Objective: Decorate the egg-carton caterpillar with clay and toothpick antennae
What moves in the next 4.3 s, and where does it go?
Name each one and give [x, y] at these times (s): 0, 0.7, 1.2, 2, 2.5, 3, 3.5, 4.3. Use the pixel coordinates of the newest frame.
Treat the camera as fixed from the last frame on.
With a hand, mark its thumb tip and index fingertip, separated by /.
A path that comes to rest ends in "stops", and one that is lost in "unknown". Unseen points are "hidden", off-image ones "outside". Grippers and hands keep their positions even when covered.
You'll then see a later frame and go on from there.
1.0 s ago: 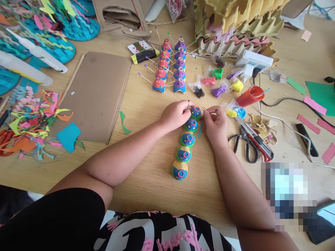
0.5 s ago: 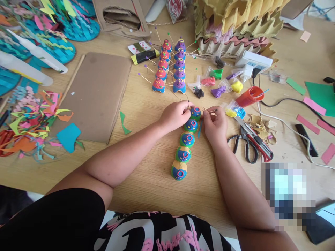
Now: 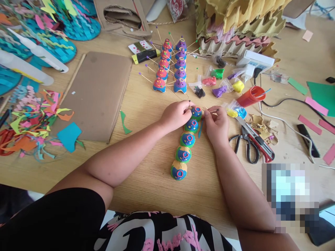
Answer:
left hand: [188, 111]/[195, 107] [188, 111]/[195, 107] [188, 111]/[195, 108] [188, 111]/[195, 108] [187, 110]/[195, 107] [182, 99]/[188, 95] [180, 94]/[185, 93] [191, 116]/[194, 105]

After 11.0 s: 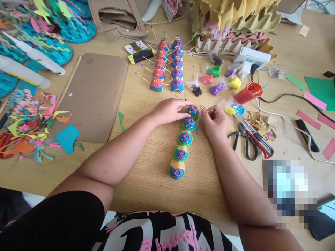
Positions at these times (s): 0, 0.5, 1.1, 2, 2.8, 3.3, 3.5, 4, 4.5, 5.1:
right hand: [202, 110]/[205, 115] [202, 110]/[204, 115] [201, 111]/[204, 116] [200, 111]/[203, 115] [206, 106]/[210, 112] [210, 106]/[212, 115] [210, 107]/[212, 114] [201, 111]/[207, 111] [208, 112]/[211, 115] [209, 111]/[210, 112]

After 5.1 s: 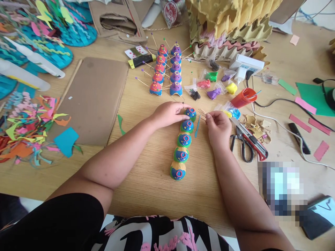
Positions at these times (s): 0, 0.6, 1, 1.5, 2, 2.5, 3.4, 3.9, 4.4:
left hand: [188, 118]/[190, 108] [188, 118]/[190, 108] [188, 117]/[191, 108] [188, 118]/[191, 108] [188, 117]/[191, 108] [190, 116]/[191, 107] [180, 101]/[182, 95] [171, 89]/[177, 89] [159, 85]/[167, 87]
right hand: [206, 115]/[207, 116] [212, 110]/[209, 114] [198, 117]/[202, 117] [202, 115]/[203, 115] [201, 115]/[203, 114] [200, 114]/[199, 116] [209, 120]/[214, 110] [215, 115]/[215, 109] unknown

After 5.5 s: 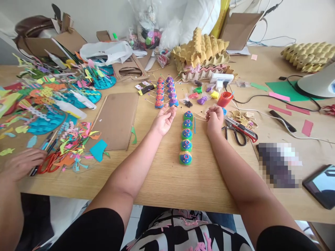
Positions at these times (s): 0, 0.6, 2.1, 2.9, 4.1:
single wooden toothpick: hidden hidden [208, 109] [210, 107] [185, 117]
left hand: [171, 114]/[168, 102] [168, 110]/[167, 102] [174, 111]/[174, 107] [176, 107]/[175, 111] [186, 115]/[185, 119]
right hand: [209, 114]/[211, 109] [203, 117]/[202, 116] [210, 110]/[209, 103] [211, 108]/[207, 106] [186, 119]/[183, 118]

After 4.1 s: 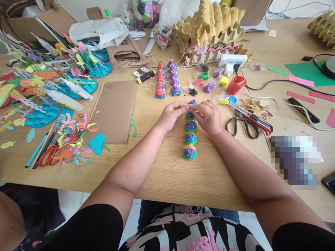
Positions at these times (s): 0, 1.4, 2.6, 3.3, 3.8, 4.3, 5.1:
single wooden toothpick: [189, 107] [192, 106] [193, 106] [197, 104] [190, 102] stops
left hand: [191, 105]/[189, 109] [188, 101]/[187, 104] [194, 108]/[192, 108] [185, 97]/[181, 101] [186, 99]/[185, 103] [181, 93]/[185, 102] [188, 100]/[185, 103]
right hand: [190, 109]/[187, 108] [192, 109]/[193, 109] [192, 110]/[194, 109] [203, 97]/[205, 99] [196, 97]/[199, 106] stops

